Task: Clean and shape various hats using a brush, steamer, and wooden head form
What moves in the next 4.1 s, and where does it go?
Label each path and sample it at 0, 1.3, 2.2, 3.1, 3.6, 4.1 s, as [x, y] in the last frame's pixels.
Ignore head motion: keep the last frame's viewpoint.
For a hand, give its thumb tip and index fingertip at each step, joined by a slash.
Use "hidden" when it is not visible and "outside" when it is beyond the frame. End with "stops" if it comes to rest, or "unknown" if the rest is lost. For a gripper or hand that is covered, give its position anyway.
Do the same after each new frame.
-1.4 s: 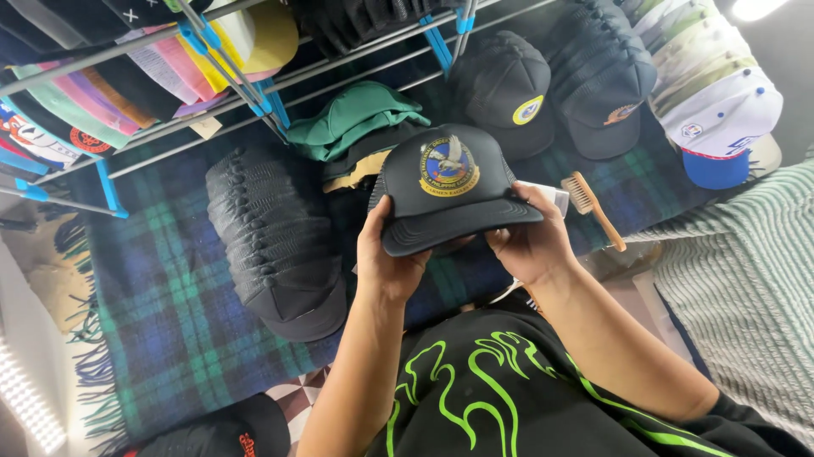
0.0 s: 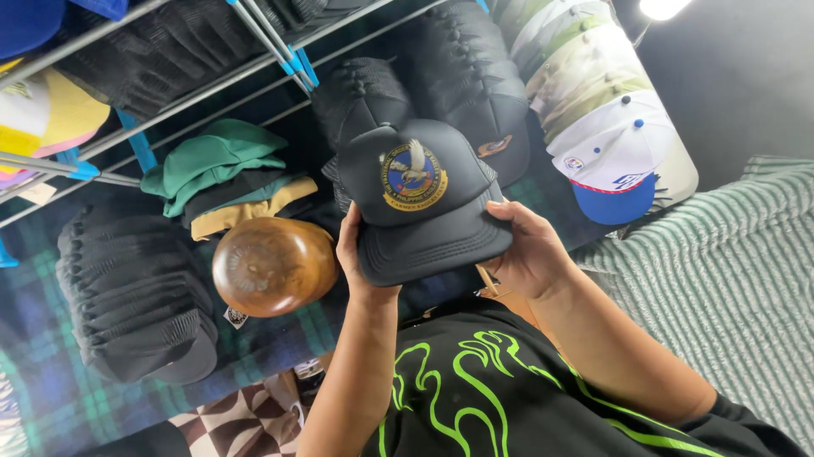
black trucker cap with eagle emblem: [420, 201] [487, 162] [487, 164] [492, 147] stops
left hand: [352, 207]/[368, 193] [470, 181]/[437, 161] [488, 189]/[448, 168] [483, 120]/[441, 130] [478, 120]/[437, 137] [476, 126]/[440, 133]
right hand: [492, 210]/[472, 197] [535, 167]/[546, 145] [511, 178]/[529, 146] [497, 115]/[530, 89] [494, 106]/[532, 80] [500, 111]/[532, 87]

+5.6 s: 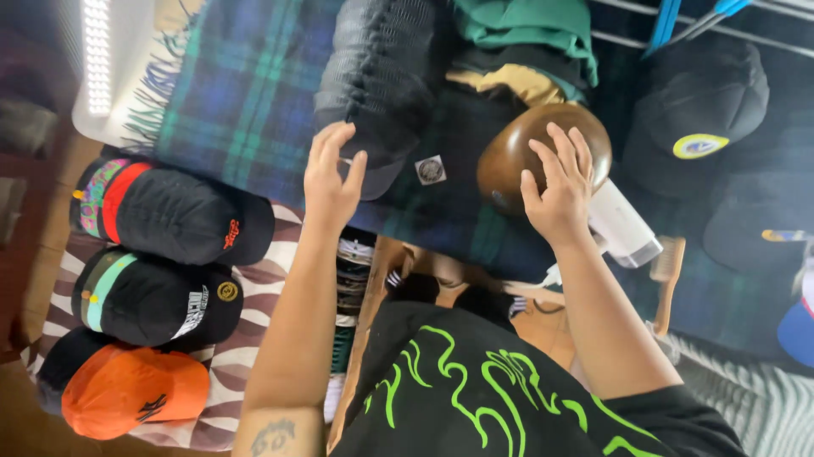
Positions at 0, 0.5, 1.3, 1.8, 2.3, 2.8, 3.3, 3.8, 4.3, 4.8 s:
black trucker cap with eagle emblem: [373, 152] [361, 150] [512, 183] [687, 208] [742, 222] [638, 210] [550, 184] [529, 183] [541, 171] [538, 163]
left hand: [363, 156]/[356, 132] [361, 135]/[339, 97] [440, 83]/[441, 101] [658, 107]/[670, 126] [726, 179]/[731, 174] [596, 135]/[595, 115] [533, 101]/[540, 94] [557, 95]/[538, 107] [512, 87]/[517, 75] [524, 131]/[529, 100]
right hand: [530, 172]/[536, 145] [516, 175]/[520, 146] [595, 215]/[591, 179] [775, 241]/[770, 249] outside [684, 256]/[691, 233] [581, 230]/[607, 210] [525, 251]/[552, 241] [594, 188]/[625, 172] [575, 164]/[605, 142]

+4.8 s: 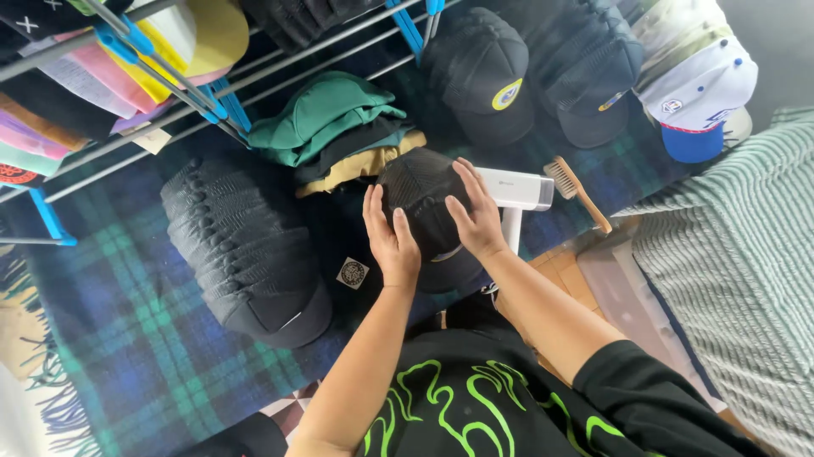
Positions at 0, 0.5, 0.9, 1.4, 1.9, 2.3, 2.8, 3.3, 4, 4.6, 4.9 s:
black trucker cap with eagle emblem: [426, 216] [438, 233] [427, 220] stops
stack of black caps with yellow round logo: [483, 74] [483, 74] [483, 74] [479, 85] [482, 74] [492, 60] [703, 157] outside outside stops
left hand: [396, 210]/[378, 187] [419, 177]/[410, 157] [460, 156]/[456, 129] [472, 124]/[445, 131] [487, 99]/[456, 110] [511, 104]/[482, 94] [646, 194]/[622, 163] [810, 254]/[798, 226] outside [731, 157]/[728, 144] [584, 155]/[551, 157]
right hand: [451, 197]/[455, 165] [416, 160]/[412, 150] [526, 160]/[513, 148] [545, 120]/[537, 126] [519, 104]/[524, 115] [535, 113]/[532, 101] [733, 212]/[727, 186] outside outside [792, 196]/[789, 187] [646, 135]/[634, 135]

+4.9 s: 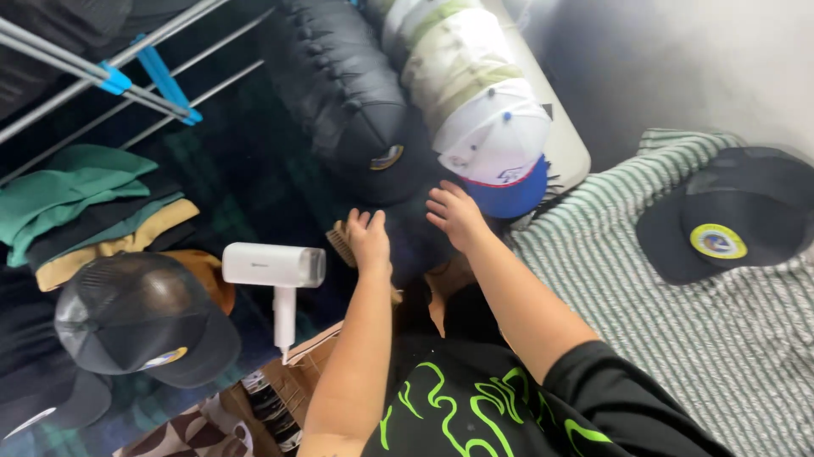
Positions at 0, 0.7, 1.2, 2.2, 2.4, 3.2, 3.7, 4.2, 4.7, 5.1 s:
black trucker cap with eagle emblem: [379, 150] [376, 144] [461, 215] [480, 256] [482, 254] [475, 252] [470, 253] [469, 255] [474, 256] [473, 261]
black cap with gold wreath emblem: hidden hidden [375, 139] [377, 129] [380, 129] [378, 131] [374, 128] [371, 129] [410, 165] [429, 199]
left hand: [381, 211]/[356, 209] [376, 200]/[367, 197] [391, 234]/[386, 219] [353, 166]/[352, 174] [354, 166]/[351, 179] [353, 168]/[353, 169] [351, 171]/[351, 173] [346, 170]/[348, 172] [385, 209]/[382, 196] [386, 228]/[386, 212]
right hand: [437, 191]/[444, 183] [420, 182]/[428, 180] [477, 231]/[468, 218] [485, 255]/[477, 244] [488, 255]/[479, 245] [483, 254]/[474, 245] stops

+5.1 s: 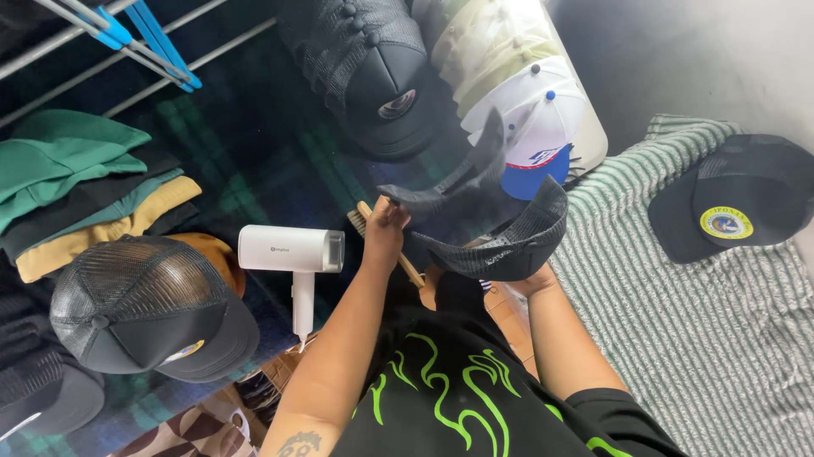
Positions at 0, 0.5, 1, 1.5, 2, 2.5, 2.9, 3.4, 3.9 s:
black trucker cap with eagle emblem: [499, 244] [507, 245] [517, 249] [505, 224] [479, 163] [620, 210] [677, 307] [702, 265] [707, 235]
black cap with gold wreath emblem: [452, 180] [444, 172] [400, 115] [388, 110] stops
left hand: [404, 210]/[404, 193] [400, 202]/[403, 201] [365, 172]/[361, 159] [360, 142]/[357, 155] [465, 214]/[446, 203] [630, 238]/[629, 216] [701, 297]/[697, 276] [713, 278]/[710, 257] [719, 321]/[701, 281]
right hand: [510, 239]/[500, 233] [521, 240]/[511, 235] [535, 245]/[525, 240] [535, 240]/[531, 230] [529, 210]/[529, 204] [655, 270]/[663, 266] [716, 354]/[733, 354] [740, 323]/[763, 322] [736, 318]/[752, 323]

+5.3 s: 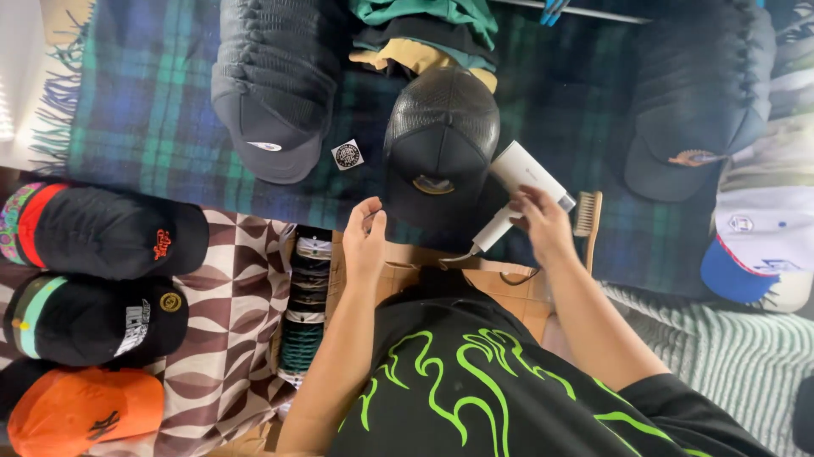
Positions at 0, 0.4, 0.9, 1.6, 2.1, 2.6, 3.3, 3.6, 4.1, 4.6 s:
black trucker cap with eagle emblem: [439, 150] [439, 150] [439, 150] [445, 148] [430, 152] [437, 176] [432, 159] [452, 148] [459, 151] [469, 159]
wooden brush: [589, 226] [588, 237] [605, 206] [422, 121] [417, 91] [371, 134] [511, 212] [501, 178] [524, 140] [483, 105]
left hand: [381, 214]/[377, 201] [453, 135]/[447, 106] [459, 140]/[430, 92] [436, 165]/[379, 131] [410, 174]/[366, 163] [425, 203]/[374, 181] [421, 199]/[380, 180] [425, 103]/[417, 80] [446, 96]/[447, 70] [442, 93]/[421, 61]
right hand: [521, 202]/[522, 187] [587, 212]/[600, 201] [593, 211]/[614, 188] [447, 122]/[434, 118] [457, 90]/[437, 93] [357, 140]/[376, 118] [528, 234]/[522, 209] [520, 203]/[525, 164] [545, 150]/[542, 120] [512, 109]/[496, 97]

